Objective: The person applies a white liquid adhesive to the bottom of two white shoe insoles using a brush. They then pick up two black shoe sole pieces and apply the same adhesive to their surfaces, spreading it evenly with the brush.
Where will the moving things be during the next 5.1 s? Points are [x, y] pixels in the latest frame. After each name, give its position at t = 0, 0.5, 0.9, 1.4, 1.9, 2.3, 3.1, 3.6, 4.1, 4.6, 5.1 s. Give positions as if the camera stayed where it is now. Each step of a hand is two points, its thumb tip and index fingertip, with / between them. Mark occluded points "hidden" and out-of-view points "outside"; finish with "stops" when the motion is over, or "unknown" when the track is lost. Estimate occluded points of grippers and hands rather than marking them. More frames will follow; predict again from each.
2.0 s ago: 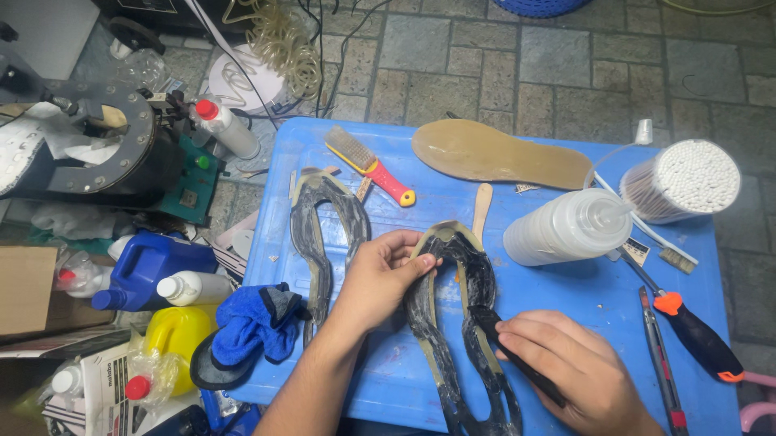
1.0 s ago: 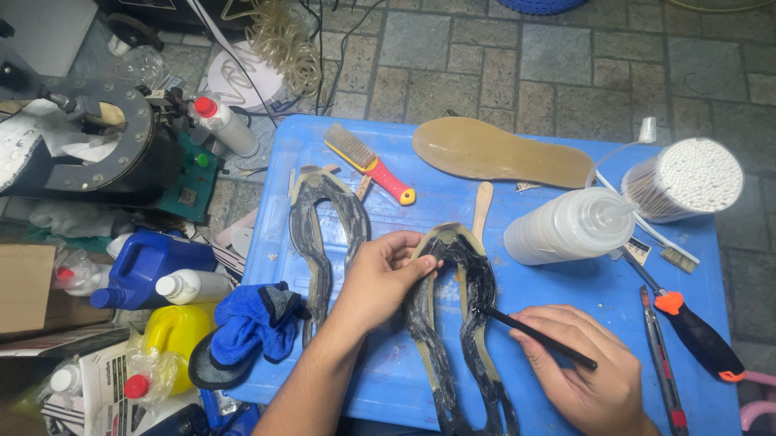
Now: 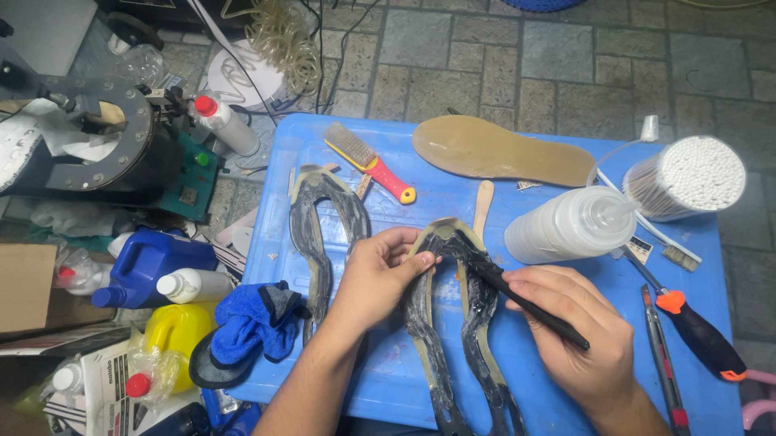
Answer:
black flat glue brush: [529, 305] [524, 304] [540, 326] [527, 361] [538, 350] [532, 295] [532, 277] [533, 332] [520, 362] [521, 367] [535, 364]
left hand: [431, 258]/[434, 241] [431, 257]/[434, 242] [431, 256]/[434, 241] [428, 253]/[432, 238] [432, 257]/[434, 240] [441, 267]/[445, 251] [443, 272]/[446, 255] [438, 264]/[441, 248] [429, 255]/[433, 239] stops
right hand: [511, 302]/[519, 282] [518, 308]/[518, 286] [527, 328]/[525, 304] [533, 367]/[518, 337] [540, 360]/[520, 330] [523, 299]/[527, 279] [517, 281]/[527, 267] [530, 339]/[518, 309] [528, 376]/[511, 339] [527, 383]/[511, 350] [539, 379]/[520, 351]

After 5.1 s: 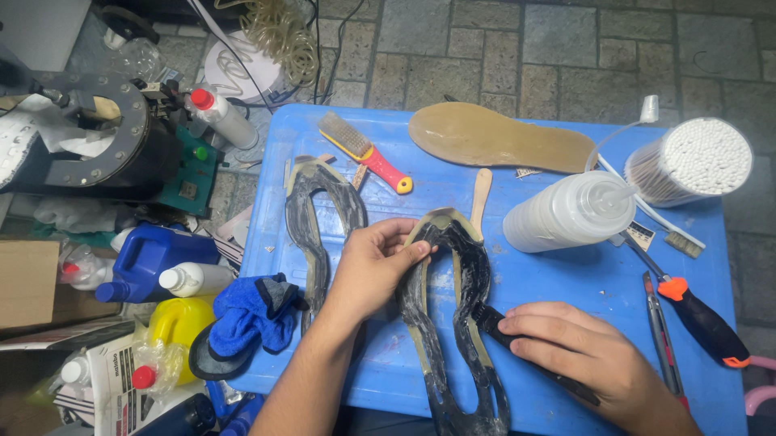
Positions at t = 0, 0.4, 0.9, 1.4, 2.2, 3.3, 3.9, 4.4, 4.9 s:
black flat glue brush: [533, 355] [544, 370] [542, 383] [569, 310] [540, 330] [554, 370] [562, 373] [560, 361] [594, 330]
right hand: [537, 369]/[518, 341] [543, 385]/[524, 364] [547, 403]/[527, 387] [563, 320]/[558, 304] [535, 343]/[527, 331] [564, 385]/[552, 379] [565, 385]/[565, 382] [561, 372]/[561, 371] [599, 341]/[595, 322]

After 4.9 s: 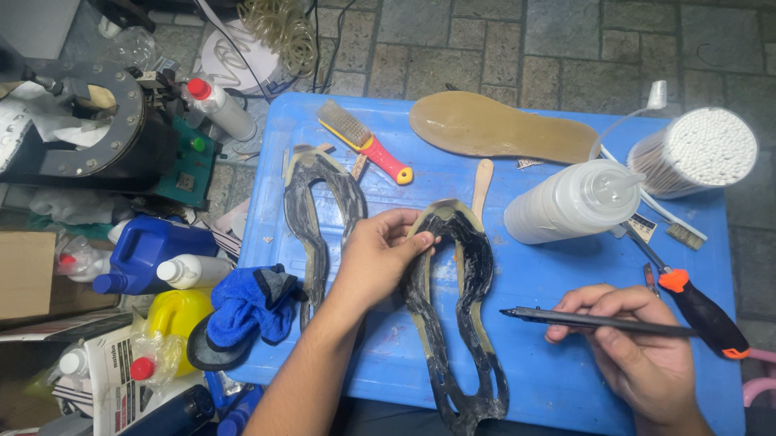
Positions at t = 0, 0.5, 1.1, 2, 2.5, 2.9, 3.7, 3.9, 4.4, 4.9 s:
black cut-out shoe sole piece: [451, 311] [455, 312] [453, 314] [454, 316] [451, 318] [455, 325] [454, 326] [455, 327] [455, 327] [449, 313]
black flat glue brush: [594, 322] [501, 351] [504, 375] [586, 337] [584, 293] [561, 280] [559, 300] [568, 291] [563, 289] [611, 309]
left hand: [429, 237]/[432, 221] [433, 240]/[436, 225] [433, 239]/[434, 223] [432, 250]/[436, 222] [427, 255]/[434, 234] [434, 262]/[438, 239] [433, 264]/[436, 243] [433, 263]/[437, 244] [432, 264]/[437, 243] [423, 249]/[430, 228]
right hand: [599, 333]/[595, 314] [495, 355]/[504, 336] [504, 383]/[507, 358] [641, 275]/[604, 278] [631, 276]/[585, 260] [564, 280]/[568, 266] [557, 296]/[560, 283] [565, 289]/[569, 276] [562, 288]/[563, 275] [684, 283]/[638, 296]

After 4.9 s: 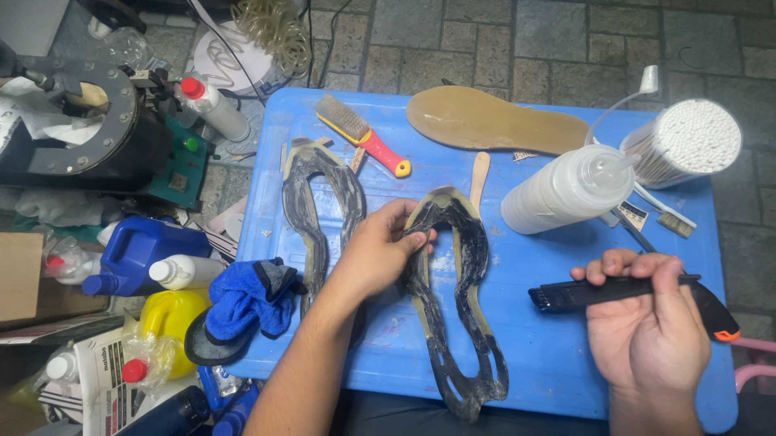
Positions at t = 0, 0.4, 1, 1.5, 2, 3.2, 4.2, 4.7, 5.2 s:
black flat glue brush: [609, 291] [577, 305] [543, 300] [595, 318] [588, 310] [598, 342] [573, 309] [573, 346] [534, 318]
white glue squeeze bottle: [566, 190] [566, 190] [555, 229] [589, 262] [576, 258] [585, 287] [600, 236] [601, 221] [601, 221]
right hand: [678, 263]/[635, 277] [651, 216]/[531, 226] [603, 204]/[552, 198] [593, 274]/[595, 249] [567, 271]/[579, 251] [586, 298]/[599, 268] [613, 229]/[524, 244] [621, 292]/[572, 293] [528, 321]/[533, 308]

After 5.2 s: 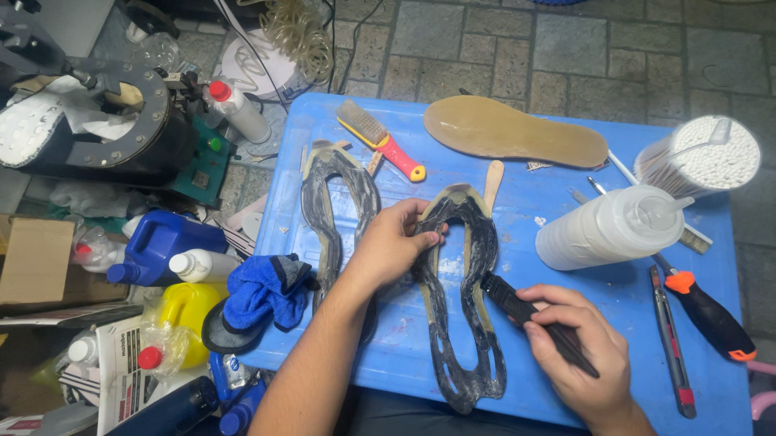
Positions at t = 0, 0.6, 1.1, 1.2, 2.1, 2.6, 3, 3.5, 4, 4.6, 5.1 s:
black flat glue brush: [538, 323] [523, 345] [544, 338] [552, 330] [521, 330] [534, 340] [535, 353] [530, 320] [518, 348] [515, 369] [556, 312]
right hand: [532, 326]/[537, 313] [514, 347]/[517, 333] [536, 337]/[536, 323] [543, 330]/[544, 316] [513, 341]/[512, 320] [524, 351]/[526, 334] [525, 370]/[523, 351] [525, 337]/[523, 318] [529, 382]/[519, 357] [539, 398]/[517, 372] [559, 326]/[565, 304]

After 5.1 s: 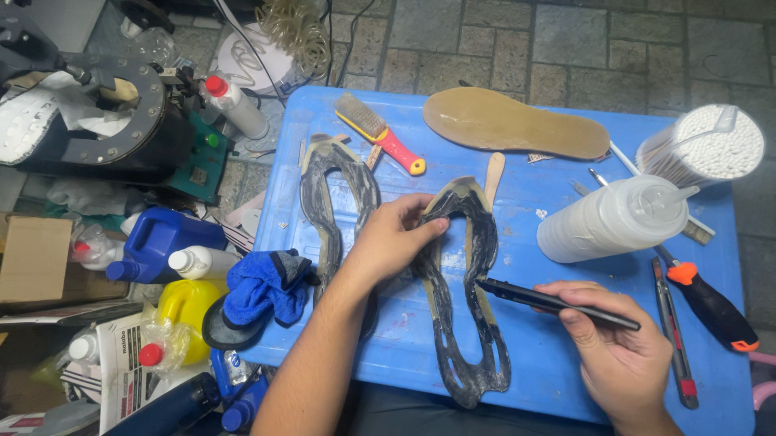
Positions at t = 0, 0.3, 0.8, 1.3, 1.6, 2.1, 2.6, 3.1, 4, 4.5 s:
black cut-out shoe sole piece: [461, 291] [464, 304] stops
black flat glue brush: [558, 304] [575, 296] [564, 274] [493, 245] [487, 253] [626, 314] [549, 326] [542, 348] [545, 328] [559, 346]
left hand: [442, 224]/[441, 207] [435, 222]/[443, 212] [432, 231]/[432, 220] [435, 235]/[429, 226] [435, 233]/[430, 226] [435, 229]/[431, 214] stops
right hand: [561, 319]/[567, 296] [578, 307]/[591, 284] [561, 283]/[573, 265] [486, 249]/[494, 230] [474, 259]/[479, 240] [635, 319]/[648, 303] [556, 336]/[551, 314] [547, 360]/[539, 341] [553, 339]/[546, 321] [570, 359]/[560, 344]

